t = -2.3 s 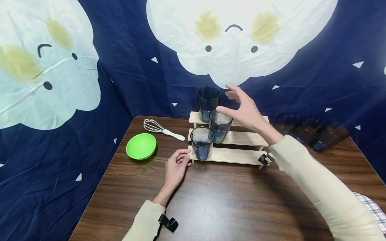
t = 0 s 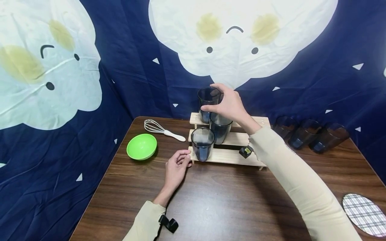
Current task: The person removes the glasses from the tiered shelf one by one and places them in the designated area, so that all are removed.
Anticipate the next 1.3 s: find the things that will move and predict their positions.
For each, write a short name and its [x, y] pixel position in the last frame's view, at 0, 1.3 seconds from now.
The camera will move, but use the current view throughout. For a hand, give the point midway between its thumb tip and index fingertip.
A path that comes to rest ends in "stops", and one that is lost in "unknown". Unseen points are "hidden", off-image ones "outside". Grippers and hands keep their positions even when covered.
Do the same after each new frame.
dark blue drinking glass: [209, 104] [212, 83]
right hand: [200, 95] [206, 74]

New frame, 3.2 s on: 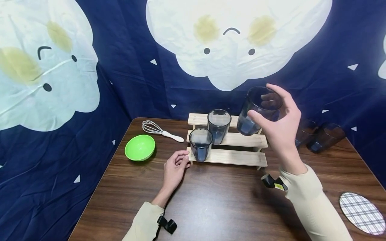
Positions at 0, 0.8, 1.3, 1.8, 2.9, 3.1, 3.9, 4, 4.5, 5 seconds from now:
dark blue drinking glass: [258, 110] [280, 136] [291, 144] [293, 146] [286, 148] stops
right hand: [254, 98] [278, 129] [289, 138] [292, 141] [283, 143] [283, 143] [284, 142] [284, 141] [286, 141] [288, 141]

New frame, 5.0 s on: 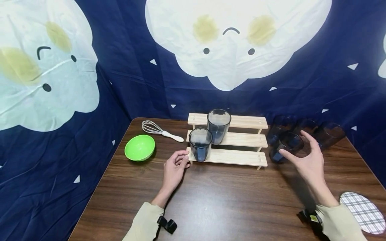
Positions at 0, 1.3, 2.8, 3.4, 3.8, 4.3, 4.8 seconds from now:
dark blue drinking glass: [218, 126] [218, 126] [218, 126] [219, 126] [219, 125] [221, 126] [228, 128]
right hand: [288, 141] [263, 130] [218, 119] [213, 118] [213, 119] [215, 119] [224, 121]

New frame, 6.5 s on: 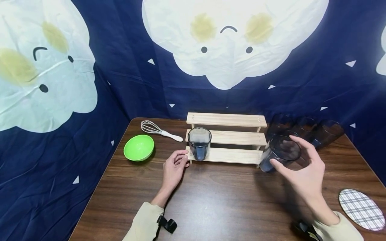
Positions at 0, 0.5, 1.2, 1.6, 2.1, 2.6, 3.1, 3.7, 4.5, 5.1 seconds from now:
dark blue drinking glass: [279, 153] [298, 161] [315, 158] [315, 154] [312, 152] [311, 152] [310, 149] stops
right hand: [279, 149] [299, 156] [317, 153] [316, 149] [312, 147] [312, 146] [311, 144] [314, 144] [312, 138] [286, 136]

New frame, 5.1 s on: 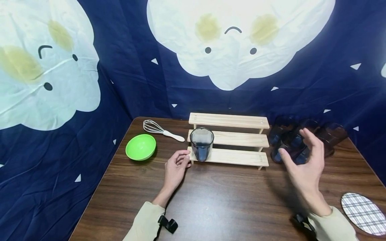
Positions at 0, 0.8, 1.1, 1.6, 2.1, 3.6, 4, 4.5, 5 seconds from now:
dark blue drinking glass: [201, 144] [201, 144] [201, 144] [201, 144] [201, 144] [205, 147] [211, 148] [225, 148] [245, 151]
right hand: [289, 138] [242, 141] [228, 142] [211, 139] [202, 138] [199, 144] [205, 144] [221, 144] [242, 146]

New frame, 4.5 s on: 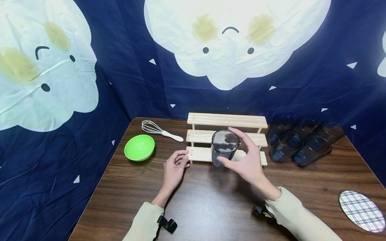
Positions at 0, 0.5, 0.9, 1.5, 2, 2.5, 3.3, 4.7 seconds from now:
dark blue drinking glass: [224, 148] [243, 150] [259, 153] [287, 160] [307, 163] [327, 164] [348, 165] [341, 158]
right hand: [219, 143] [240, 146] [257, 151] [288, 156] [311, 157] [331, 157] [354, 159] [345, 153]

